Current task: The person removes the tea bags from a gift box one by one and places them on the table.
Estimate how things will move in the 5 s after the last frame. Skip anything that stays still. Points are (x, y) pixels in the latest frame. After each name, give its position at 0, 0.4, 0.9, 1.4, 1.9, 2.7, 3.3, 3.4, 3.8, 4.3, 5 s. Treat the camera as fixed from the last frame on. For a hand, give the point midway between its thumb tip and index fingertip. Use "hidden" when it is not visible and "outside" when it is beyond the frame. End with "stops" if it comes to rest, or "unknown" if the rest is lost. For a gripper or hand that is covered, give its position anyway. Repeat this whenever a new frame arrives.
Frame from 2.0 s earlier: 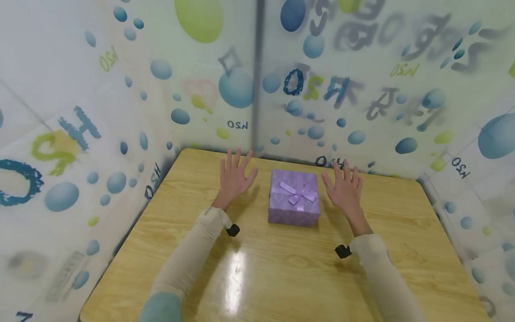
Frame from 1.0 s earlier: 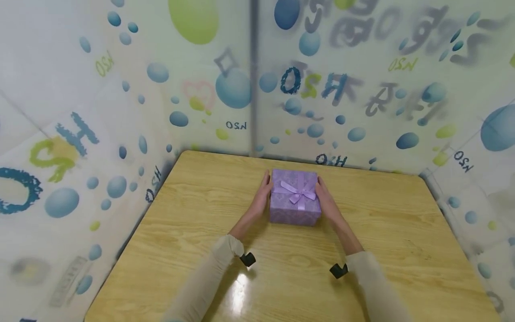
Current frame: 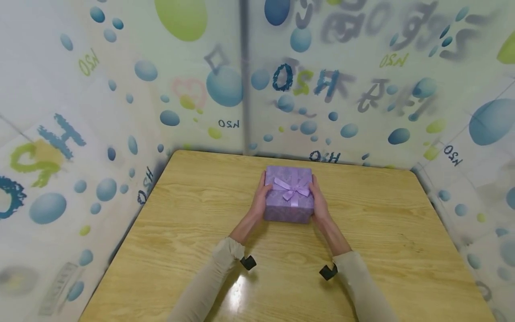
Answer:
purple gift box lid with bow: (289, 189) (289, 189) (290, 187) (290, 182) (277, 176) (242, 174) (227, 181) (227, 183) (227, 188) (222, 191) (221, 192)
left hand: (264, 177) (265, 176) (265, 175) (263, 170) (248, 161) (208, 161) (200, 172) (202, 175) (202, 179) (197, 181) (198, 182)
right hand: (309, 179) (310, 179) (310, 176) (313, 168) (301, 161) (263, 161) (244, 169) (243, 172) (241, 180) (236, 182) (232, 184)

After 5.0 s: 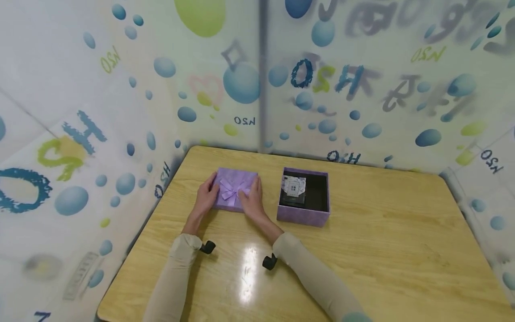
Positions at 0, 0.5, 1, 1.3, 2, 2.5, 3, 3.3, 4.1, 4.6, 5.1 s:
left hand: (212, 178) (206, 176) (240, 169) (268, 174) (278, 177) stops
right hand: (246, 182) (242, 181) (253, 179) (281, 177) (312, 181) (301, 187) (298, 193) (299, 192) (298, 190) (298, 184) (298, 178)

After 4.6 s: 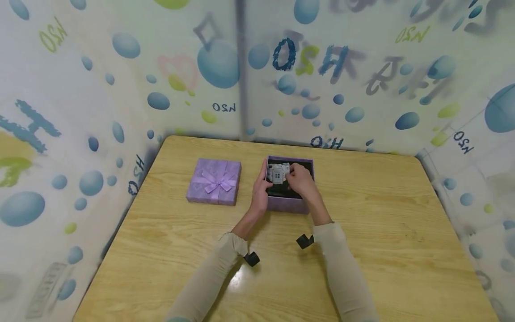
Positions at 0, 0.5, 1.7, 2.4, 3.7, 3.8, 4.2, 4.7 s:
white and black tea bag: (278, 175) (279, 171) (286, 168) (302, 163) (331, 166) (330, 167) (328, 171) (326, 175)
right hand: (283, 172) (283, 166) (293, 162) (308, 159) (337, 164) (337, 166) (335, 170) (333, 173)

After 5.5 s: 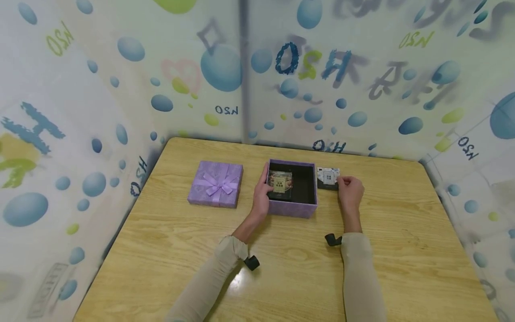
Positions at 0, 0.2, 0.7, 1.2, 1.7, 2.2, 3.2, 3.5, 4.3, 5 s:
right hand: (336, 178) (337, 177) (338, 178) (340, 178) (338, 168) (332, 163) (293, 173) (288, 177) (286, 181) (285, 182)

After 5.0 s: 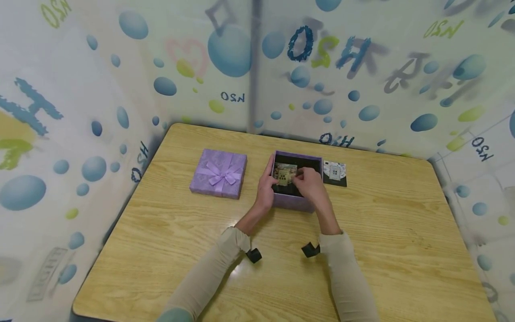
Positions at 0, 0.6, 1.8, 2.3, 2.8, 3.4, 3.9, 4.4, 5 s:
dark floral tea bag with yellow label: (284, 177) (284, 175) (287, 167) (291, 165) (299, 162) (310, 158) (316, 159) (326, 159) (350, 161)
right hand: (290, 175) (285, 176) (292, 163) (297, 159) (306, 155) (316, 154) (323, 155) (334, 156) (358, 160)

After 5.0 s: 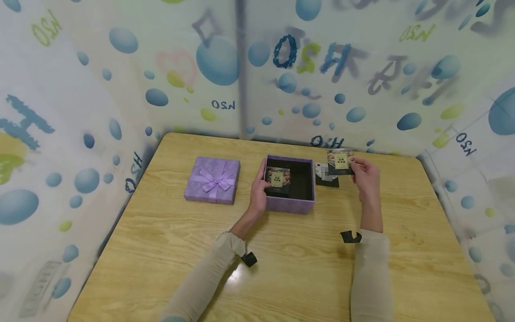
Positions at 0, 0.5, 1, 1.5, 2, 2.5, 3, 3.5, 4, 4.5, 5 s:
dark floral tea bag with yellow label: (340, 162) (348, 167) (352, 172) (354, 176) stops
right hand: (348, 160) (356, 167) (359, 172) (361, 177) (362, 178) (364, 179) (364, 179) (365, 172) (351, 161) (309, 157) (281, 171)

